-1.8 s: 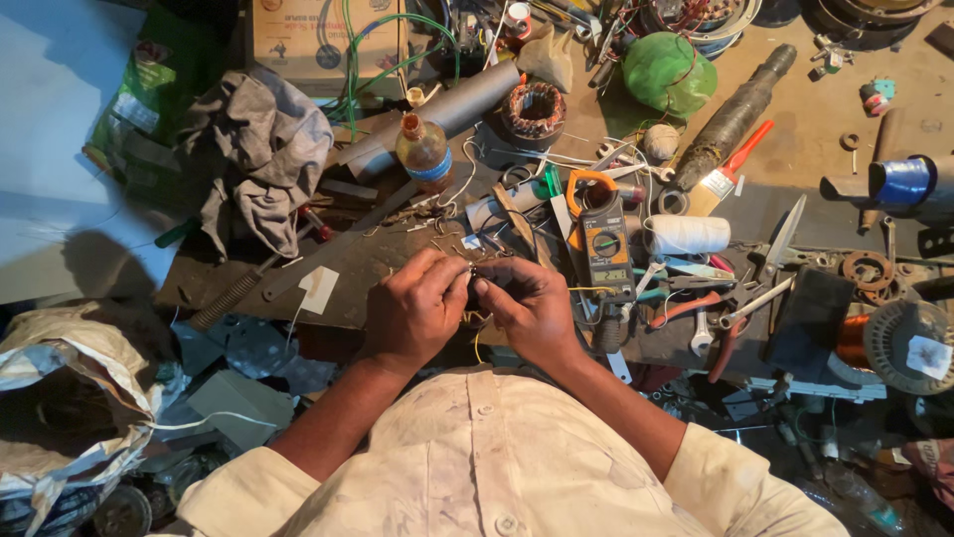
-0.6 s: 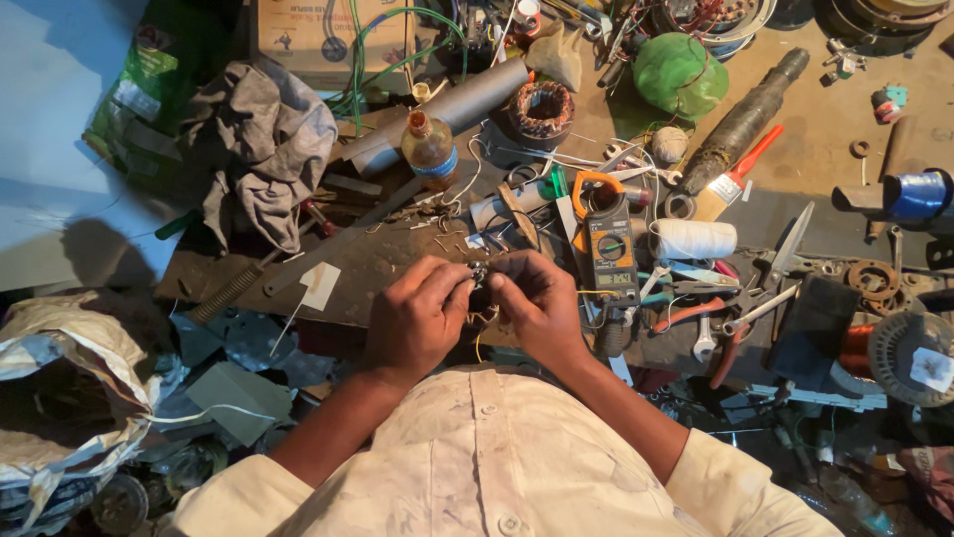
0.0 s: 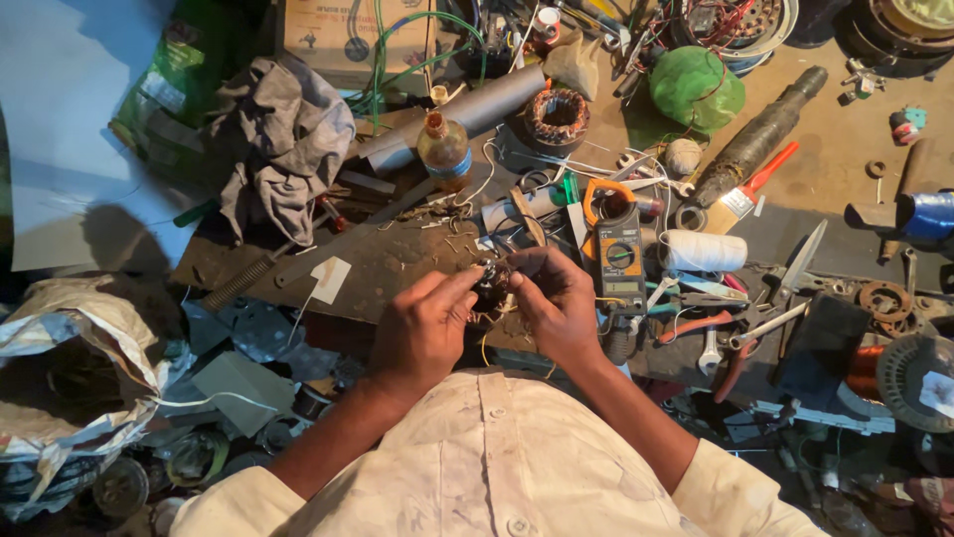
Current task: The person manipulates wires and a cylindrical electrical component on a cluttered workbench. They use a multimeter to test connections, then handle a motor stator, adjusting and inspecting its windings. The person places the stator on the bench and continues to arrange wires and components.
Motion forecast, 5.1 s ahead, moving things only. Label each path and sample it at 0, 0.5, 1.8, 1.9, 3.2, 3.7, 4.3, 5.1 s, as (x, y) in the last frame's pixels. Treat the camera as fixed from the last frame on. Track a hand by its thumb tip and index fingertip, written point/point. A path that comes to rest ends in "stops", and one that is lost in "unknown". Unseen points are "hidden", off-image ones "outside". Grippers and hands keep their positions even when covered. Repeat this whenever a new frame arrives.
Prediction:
small black switch with metal terminals: (492, 277) (476, 277) (467, 280) (467, 280) (455, 278) stops
left hand: (471, 297)/(477, 273) (453, 299)/(456, 286) (462, 286)/(449, 292) (462, 286)/(449, 292) (453, 288)/(444, 275) stops
right hand: (515, 277)/(514, 268) (480, 296)/(476, 257) (470, 289)/(467, 270) (471, 290)/(467, 270) (473, 289)/(463, 268) (492, 287)/(483, 271) (475, 290)/(465, 279) (471, 291)/(463, 281)

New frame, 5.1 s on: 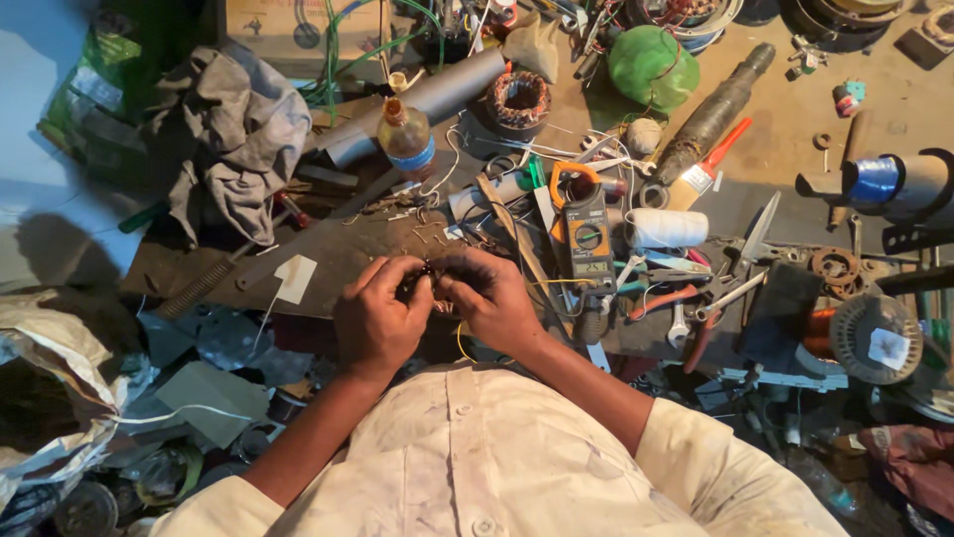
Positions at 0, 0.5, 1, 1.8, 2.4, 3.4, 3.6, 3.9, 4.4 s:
right hand: (445, 282)/(436, 273) (446, 282)/(436, 274) (446, 282)/(437, 274) (445, 283)/(434, 272) (443, 306)/(437, 268) (443, 292)/(443, 263) stops

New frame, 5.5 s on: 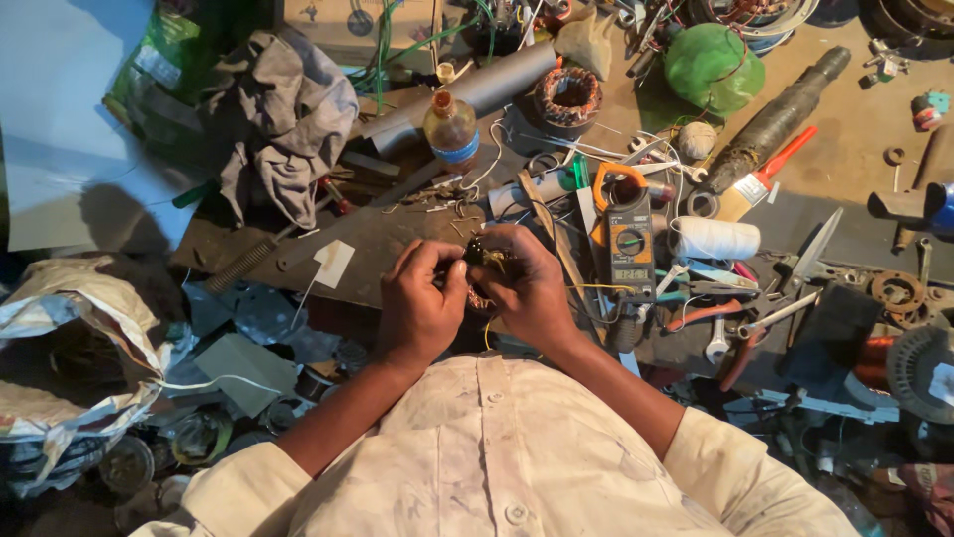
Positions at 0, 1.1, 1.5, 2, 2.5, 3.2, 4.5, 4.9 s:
small black switch with metal terminals: (474, 254) (473, 255) (474, 252) (472, 251) (472, 253) (473, 254) (487, 266) (489, 268)
left hand: (460, 263)/(456, 254) (465, 265)/(464, 252) (465, 261)/(464, 251) (464, 263)/(462, 252) (464, 263)/(463, 252) (465, 265)/(462, 254) (476, 266)/(479, 253) (477, 269)/(482, 256)
right hand: (476, 272)/(483, 242) (474, 271)/(478, 248) (477, 268)/(479, 246) (476, 271)/(478, 246) (474, 272)/(476, 247) (476, 272)/(480, 247) (502, 283)/(501, 272) (500, 279)/(499, 269)

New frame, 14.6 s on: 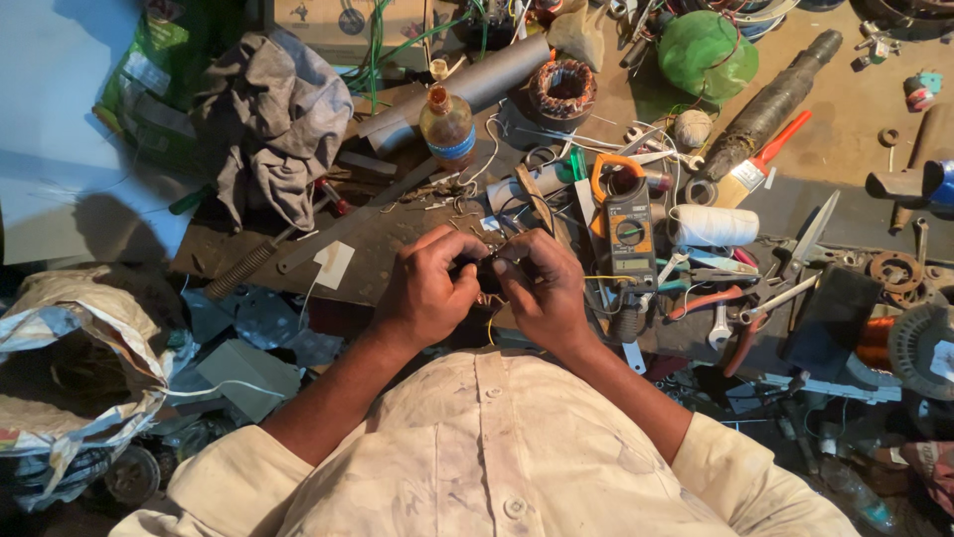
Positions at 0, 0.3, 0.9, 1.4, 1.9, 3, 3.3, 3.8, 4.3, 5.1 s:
small black switch with metal terminals: (486, 265) (486, 266) (486, 265) (486, 256) (462, 236) (475, 244) (475, 238) (428, 202) (438, 203) (462, 211)
thin yellow test lead wire: (489, 327) (489, 327) (489, 326) (493, 328) (516, 287) (491, 311) (494, 301) (537, 287) stops
left hand: (470, 266)/(479, 252) (472, 267)/(478, 252) (471, 266)/(477, 254) (489, 277)/(484, 237) (472, 253)/(473, 217) (484, 263)/(488, 225) (477, 257)/(477, 222) (438, 210)/(441, 220) (440, 218)/(450, 215) (466, 223)/(478, 215)
right hand: (500, 264)/(509, 257) (500, 263)/(508, 259) (499, 263)/(507, 259) (504, 264)/(502, 257) (559, 232)/(556, 224) (526, 256)/(524, 243) (524, 261)/(519, 244) (597, 218)/(605, 194) (686, 284)/(706, 218) (570, 306)/(572, 268)

